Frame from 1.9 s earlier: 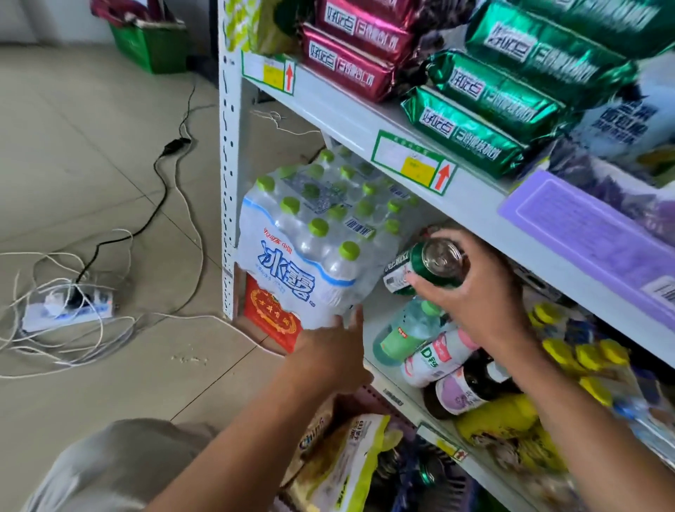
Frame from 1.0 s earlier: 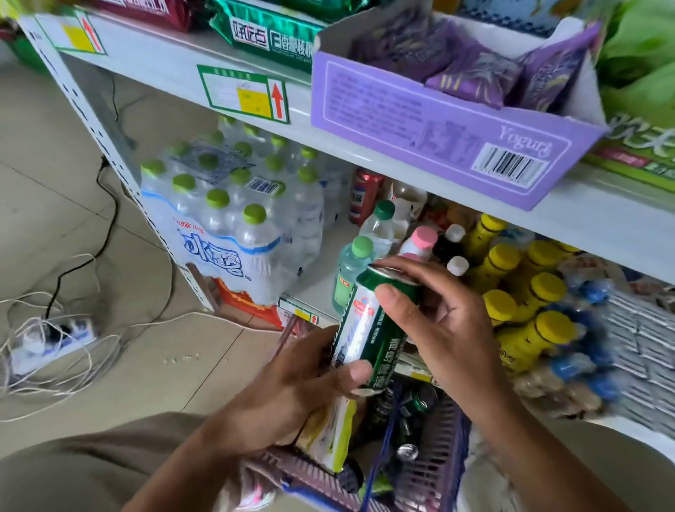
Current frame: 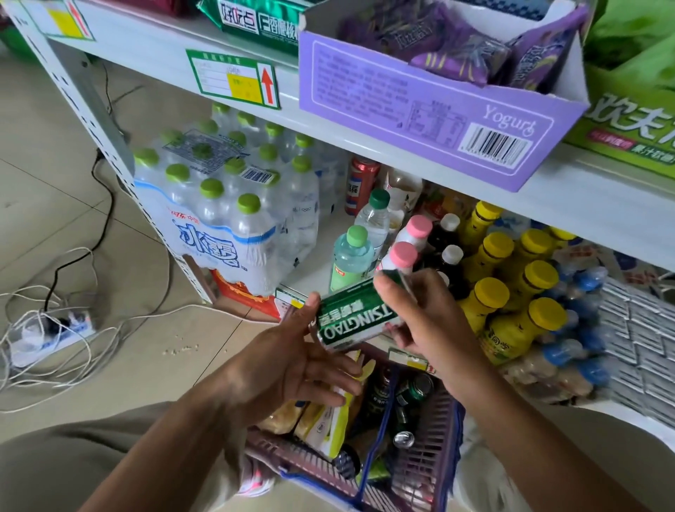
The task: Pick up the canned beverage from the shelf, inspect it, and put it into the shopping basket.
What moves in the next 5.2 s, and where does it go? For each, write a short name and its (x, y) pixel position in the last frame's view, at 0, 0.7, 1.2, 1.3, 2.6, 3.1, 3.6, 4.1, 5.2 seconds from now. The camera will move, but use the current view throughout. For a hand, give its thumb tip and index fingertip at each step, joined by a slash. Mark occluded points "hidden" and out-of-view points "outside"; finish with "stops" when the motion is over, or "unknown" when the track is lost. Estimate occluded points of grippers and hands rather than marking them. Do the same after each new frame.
green Tsingtao beer can: (361, 312) (366, 329) (359, 338) (364, 360) (401, 428) stops
red, white and blue can: (361, 185) (361, 185) (361, 185) (361, 185) (361, 185) (361, 185) (352, 185) (348, 194) (333, 332)
left hand: (319, 297)/(358, 343) (366, 359)/(363, 292) (360, 377)/(348, 326) (363, 397)/(357, 364) (332, 425)/(336, 377) (312, 305)/(295, 276) (266, 223)/(258, 207) (280, 233)/(275, 220) (310, 344)/(330, 332)
right hand: (380, 279)/(392, 289) (378, 295)/(354, 301) (354, 347)/(361, 305) (353, 378)/(367, 337) (420, 431)/(419, 428) (338, 322)/(331, 315) (354, 161)/(354, 149) (344, 190)/(345, 167) (300, 368)/(322, 302)

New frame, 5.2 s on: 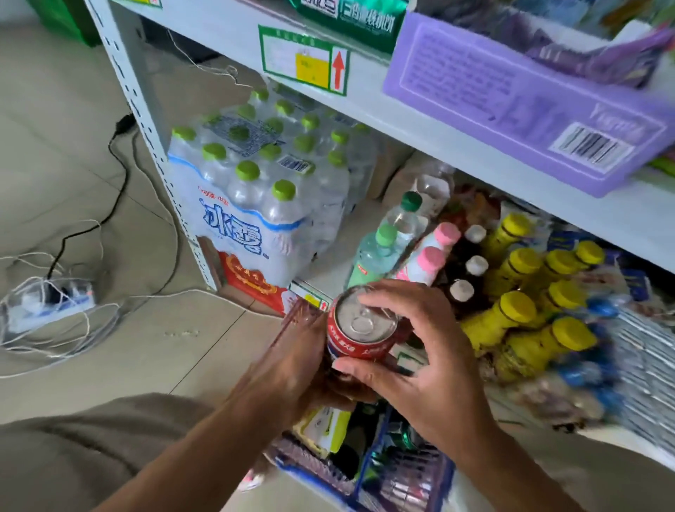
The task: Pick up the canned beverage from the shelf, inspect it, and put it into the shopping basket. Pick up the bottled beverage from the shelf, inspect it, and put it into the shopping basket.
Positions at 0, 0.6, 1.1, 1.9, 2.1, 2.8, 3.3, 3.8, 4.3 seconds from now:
red, white and blue can: (359, 327) (390, 296) (388, 307) (388, 328) (391, 307) (413, 379) (404, 466) (390, 479) (400, 482)
left hand: (332, 337)/(352, 328) (350, 289)/(341, 284) (327, 267)/(349, 299) (374, 371)/(383, 280) (364, 351)/(363, 276) (393, 438)/(390, 378) (358, 423)/(359, 387) (355, 428)/(358, 389) (356, 429)/(362, 388)
right hand: (339, 356)/(366, 292) (418, 302)/(423, 269) (442, 296)/(429, 284) (425, 304)/(391, 328) (468, 276)/(433, 285) (405, 383)/(425, 349) (400, 476)/(404, 428) (398, 487)/(393, 458) (394, 462)/(392, 451)

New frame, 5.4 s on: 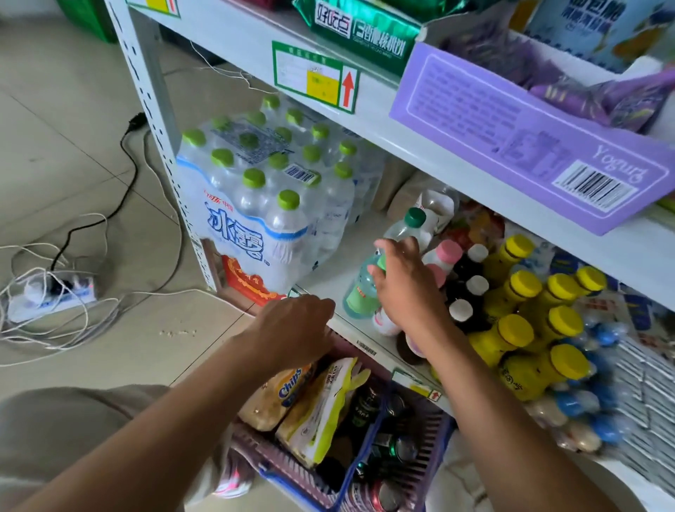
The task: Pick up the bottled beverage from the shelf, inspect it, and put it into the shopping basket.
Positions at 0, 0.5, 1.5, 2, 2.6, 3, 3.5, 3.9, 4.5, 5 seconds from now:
light green soda bottle: (365, 287) (368, 276) (389, 282) (393, 265) (362, 265) (331, 255) (324, 250) (332, 247) (367, 237) (367, 237)
water bottle with dark green cap: (406, 232) (406, 232) (406, 232) (406, 232) (406, 232) (406, 232) (389, 255) (384, 259) (383, 292) (367, 289)
left hand: (333, 327)/(327, 315) (306, 252)/(326, 287) (318, 257)/(353, 283) (341, 306)/(328, 238) (349, 308)/(327, 278) (345, 297)/(324, 267) (352, 295)/(323, 255) (342, 311)/(336, 264) (319, 294)/(319, 270) (291, 266)/(320, 309)
right hand: (374, 263)/(379, 241) (432, 267)/(434, 259) (470, 246)/(452, 249) (476, 241)/(452, 253) (375, 236)/(384, 236) (330, 236)/(339, 230) (403, 216)/(403, 199) (394, 244)/(400, 231) (389, 271)/(393, 261) (454, 260)/(443, 259)

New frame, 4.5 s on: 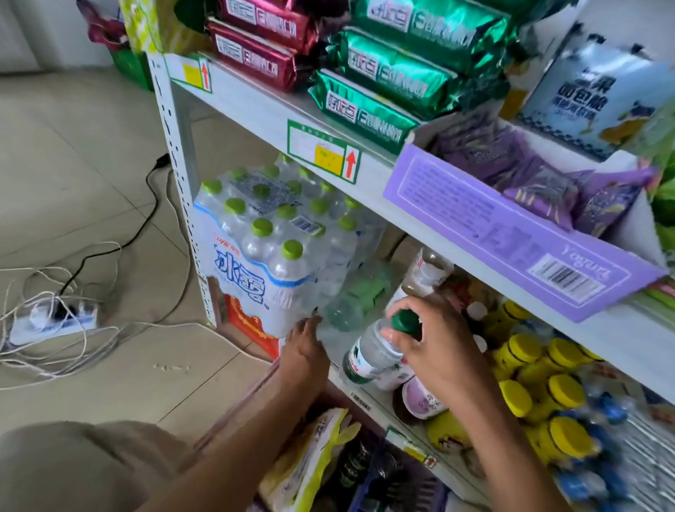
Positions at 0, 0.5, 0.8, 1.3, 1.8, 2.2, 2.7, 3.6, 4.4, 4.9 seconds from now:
water bottle with dark green cap: (378, 348) (362, 347) (359, 360) (337, 426) (355, 355) (345, 347) (349, 321) (338, 304) stops
tea bottle with white illustrated label: hidden (420, 302) (420, 302) (420, 302) (420, 302) (420, 302) (413, 302) (406, 302) (402, 350) (405, 390)
left hand: (316, 342)/(317, 318) (288, 318)/(313, 363) (279, 323)/(276, 366) (318, 392)/(328, 340) (287, 347)/(302, 339) (276, 383)/(280, 331) (306, 403)/(306, 341) (311, 409)/(315, 362) (358, 347)/(367, 324) (332, 362)/(356, 380)
right hand: (384, 328)/(388, 319) (444, 328)/(435, 324) (471, 343)/(438, 338) (416, 347)/(424, 366) (469, 335)/(445, 326) (439, 335)/(421, 346) (356, 291)/(370, 290) (410, 288)/(426, 265) (399, 346)/(437, 323) (484, 350)/(465, 359)

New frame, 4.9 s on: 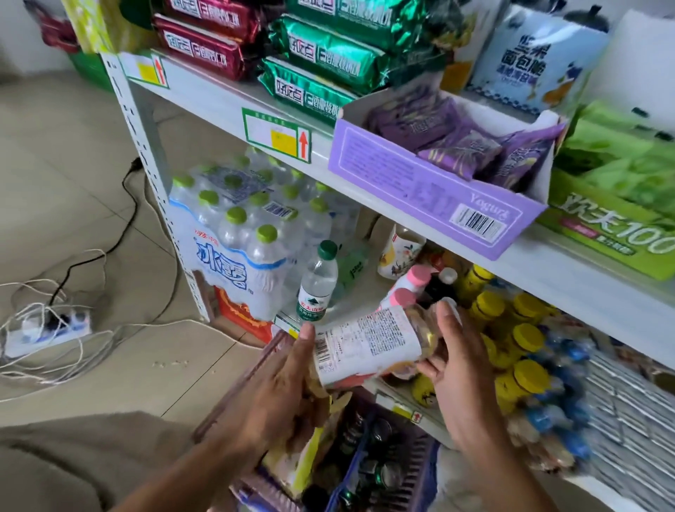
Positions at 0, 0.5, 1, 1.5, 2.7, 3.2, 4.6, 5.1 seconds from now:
tea bottle with white illustrated label: (374, 345) (366, 333) (360, 339) (361, 337) (359, 442) outside outside outside
left hand: (303, 325)/(332, 343) (324, 362)/(316, 304) (313, 336)/(327, 363) (309, 347)/(317, 331) (291, 453)/(304, 388) (303, 430)/(306, 397) (313, 293)/(327, 281) (313, 301)/(326, 284)
right hand: (437, 300)/(423, 311) (441, 302)/(426, 326) (438, 307)/(423, 318) (438, 303)/(430, 330) (348, 410)/(370, 398) (355, 509)/(366, 484) (390, 239)/(399, 225) (387, 235)/(406, 215)

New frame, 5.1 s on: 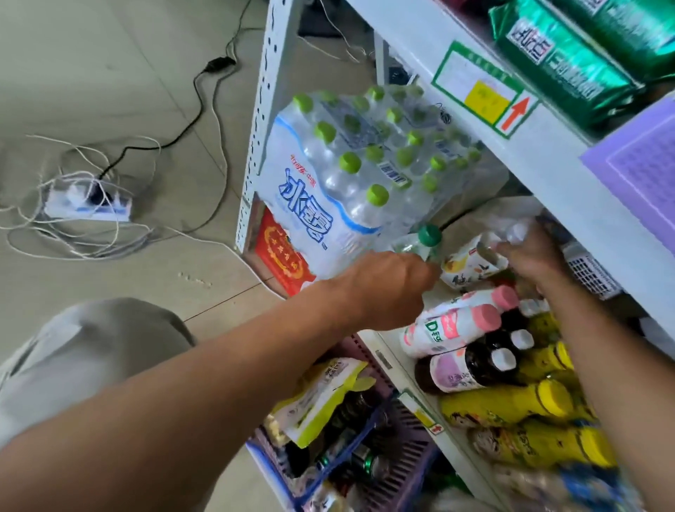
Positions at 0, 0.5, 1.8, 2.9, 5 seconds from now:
tea bottle with white illustrated label: (480, 258) (486, 256) (511, 413) (517, 405) (501, 423)
left hand: (412, 287)/(426, 274) (405, 296)/(416, 287) (415, 337)/(392, 451) outside/(591, 377) (382, 299)/(393, 326)
right hand: (488, 243)/(513, 230) (487, 257)/(514, 248) outside/(623, 413) (530, 427)/(544, 426) (629, 429)/(617, 453)

